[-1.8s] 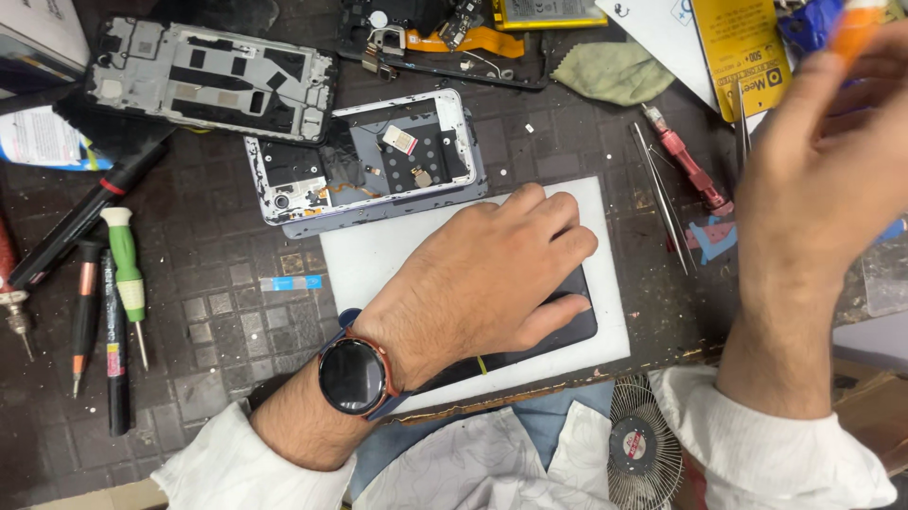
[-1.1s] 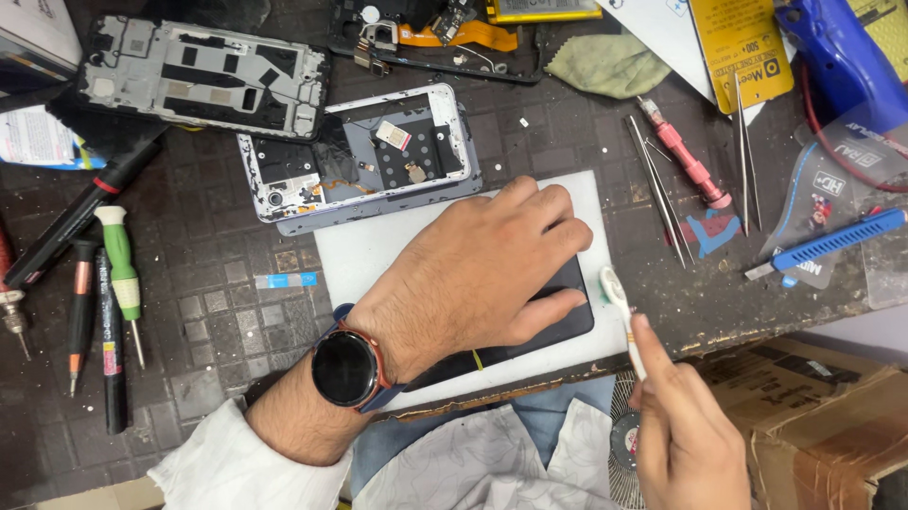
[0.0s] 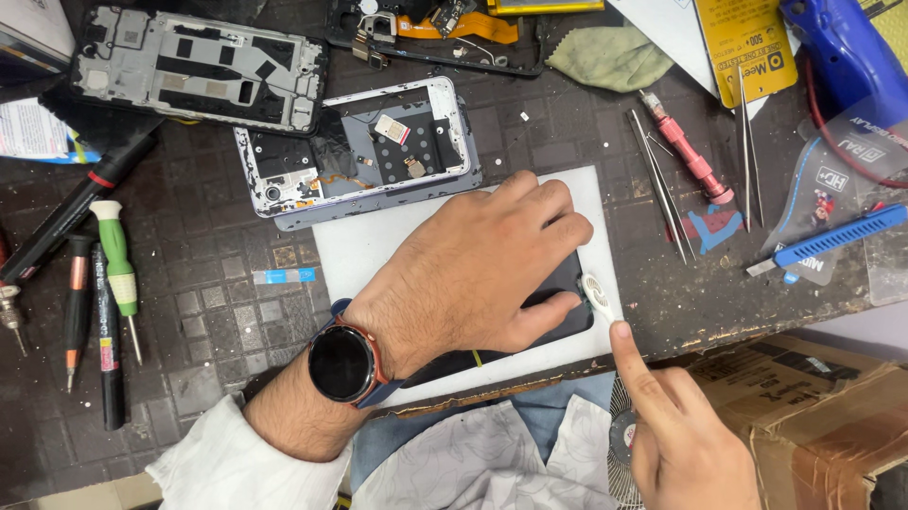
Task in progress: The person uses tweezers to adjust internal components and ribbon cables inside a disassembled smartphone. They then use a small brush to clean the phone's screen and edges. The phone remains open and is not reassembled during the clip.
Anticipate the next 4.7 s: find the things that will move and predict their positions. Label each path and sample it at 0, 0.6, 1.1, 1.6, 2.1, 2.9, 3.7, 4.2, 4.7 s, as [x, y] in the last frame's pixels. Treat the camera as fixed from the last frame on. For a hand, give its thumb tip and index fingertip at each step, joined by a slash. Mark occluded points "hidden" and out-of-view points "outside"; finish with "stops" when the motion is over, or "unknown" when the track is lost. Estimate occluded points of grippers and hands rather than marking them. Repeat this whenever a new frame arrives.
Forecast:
white and orange toothbrush: [610, 315] [608, 313] [610, 323] [602, 300] [598, 297] [596, 296] [604, 322] [592, 297] [609, 361]
right hand: [651, 413]/[616, 329] [648, 416]/[612, 322] [648, 421]/[614, 335] [643, 403]/[612, 323] [637, 401]/[608, 318] [634, 404]/[609, 318] [637, 421]/[613, 339] [626, 399]/[600, 317] [636, 447]/[618, 381]

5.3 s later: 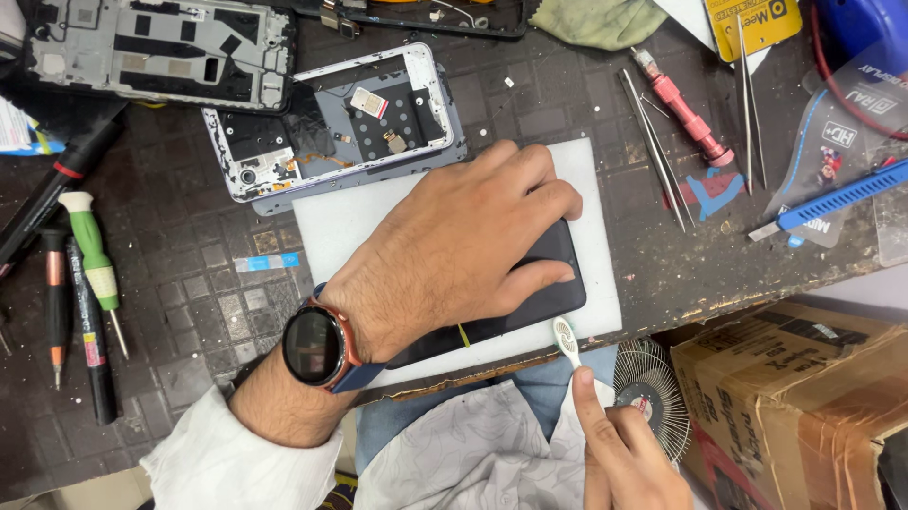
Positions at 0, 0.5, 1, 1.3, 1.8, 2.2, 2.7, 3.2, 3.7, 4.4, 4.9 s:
white and orange toothbrush: [575, 358] [498, 363] [492, 367] [521, 355] [517, 355] [514, 358] [575, 348] [787, 205] [642, 277] [601, 305] [598, 298]
left hand: [560, 284]/[556, 218] [564, 279]/[555, 218] [563, 276]/[554, 215] [559, 274]/[551, 215] [561, 273]/[552, 211] [562, 274]/[555, 214] [564, 274]/[558, 215] [568, 273]/[562, 213] [565, 277]/[559, 194] [557, 336]/[574, 207] [556, 333]/[564, 213]
right hand: [594, 433]/[584, 378] [528, 425]/[519, 372] [516, 416]/[508, 371] [521, 403]/[523, 364] [528, 403]/[531, 360] [534, 404]/[535, 361] [573, 381]/[587, 341] [768, 248]/[809, 198] [663, 329]/[664, 262] [618, 363]/[614, 304] [619, 366]/[612, 301]

